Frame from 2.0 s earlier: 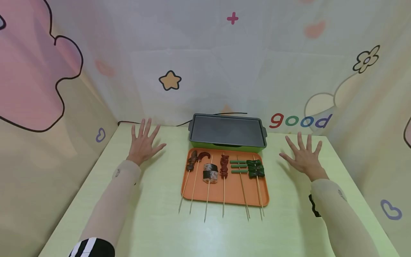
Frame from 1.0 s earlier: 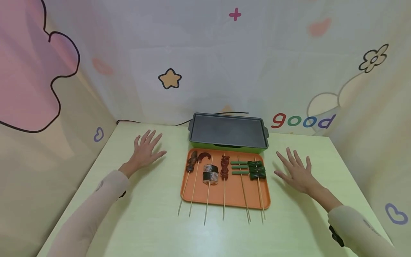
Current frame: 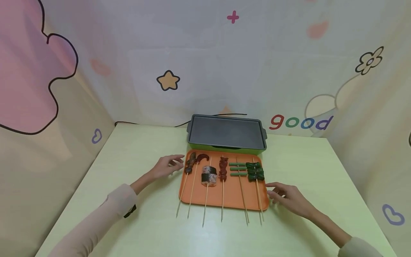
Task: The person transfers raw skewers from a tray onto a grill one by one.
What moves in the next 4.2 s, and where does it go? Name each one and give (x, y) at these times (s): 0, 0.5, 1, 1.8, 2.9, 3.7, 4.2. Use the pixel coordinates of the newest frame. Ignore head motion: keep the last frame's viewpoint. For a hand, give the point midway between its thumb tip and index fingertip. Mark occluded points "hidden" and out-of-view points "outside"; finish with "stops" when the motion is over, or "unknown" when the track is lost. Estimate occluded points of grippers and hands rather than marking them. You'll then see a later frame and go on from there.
leafy green vegetable skewer: (255, 173) (255, 173) (255, 173) (256, 172) (253, 169) (246, 142) (251, 132)
right hand: (264, 184) (262, 194) (260, 200) (259, 200) (265, 203) (254, 177) (255, 161)

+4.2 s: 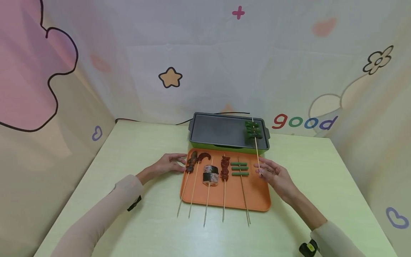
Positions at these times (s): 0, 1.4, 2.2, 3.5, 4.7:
green bean skewer: (240, 170) (240, 170) (240, 170) (241, 173) (233, 141)
right hand: (257, 161) (258, 176) (251, 203) (254, 213) (242, 188)

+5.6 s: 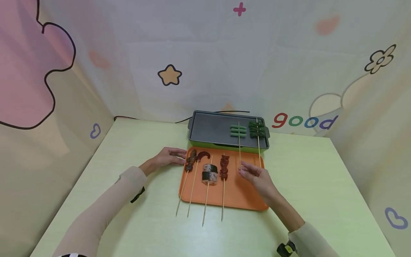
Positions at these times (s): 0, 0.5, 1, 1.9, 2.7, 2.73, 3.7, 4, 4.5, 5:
red meat skewer: (224, 168) (224, 168) (224, 168) (224, 168) (226, 168) (226, 168) (221, 158) (222, 146) (227, 129) (228, 128)
right hand: (242, 164) (244, 164) (241, 188) (226, 207) (235, 201) (235, 201) (233, 198) (230, 186) (229, 160) (229, 152)

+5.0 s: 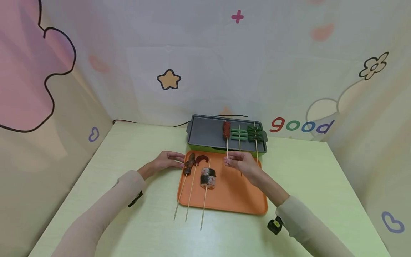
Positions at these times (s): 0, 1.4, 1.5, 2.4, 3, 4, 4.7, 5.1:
brown meat skewer: (189, 166) (189, 166) (189, 166) (189, 166) (189, 166) (188, 166) (176, 145) (186, 129)
left hand: (188, 159) (188, 159) (188, 158) (184, 172) (182, 199) (181, 200) (180, 185) (188, 170)
right hand: (228, 155) (265, 173) (267, 174) (262, 168) stops

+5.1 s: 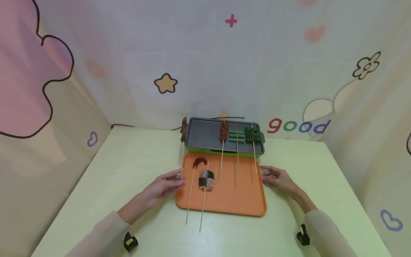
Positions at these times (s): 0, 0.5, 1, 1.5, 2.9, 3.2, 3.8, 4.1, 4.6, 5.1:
brown meat skewer: (184, 131) (194, 127) stops
curved red sausage skewer: (197, 162) (197, 162) (197, 162) (197, 162) (197, 161) (197, 161) (199, 160) (201, 155) (209, 143) (208, 126)
left hand: (186, 172) (194, 160) (193, 158) (190, 168) (192, 204) (193, 204) (192, 204) (192, 205) (199, 193) (206, 165)

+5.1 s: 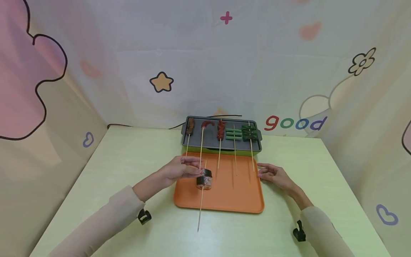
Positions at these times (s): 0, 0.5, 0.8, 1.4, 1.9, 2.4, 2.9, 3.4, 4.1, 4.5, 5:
left hand: (203, 164) (203, 155) (200, 154) (197, 155) (194, 171) (196, 205) (200, 211) (203, 210) (203, 207) stops

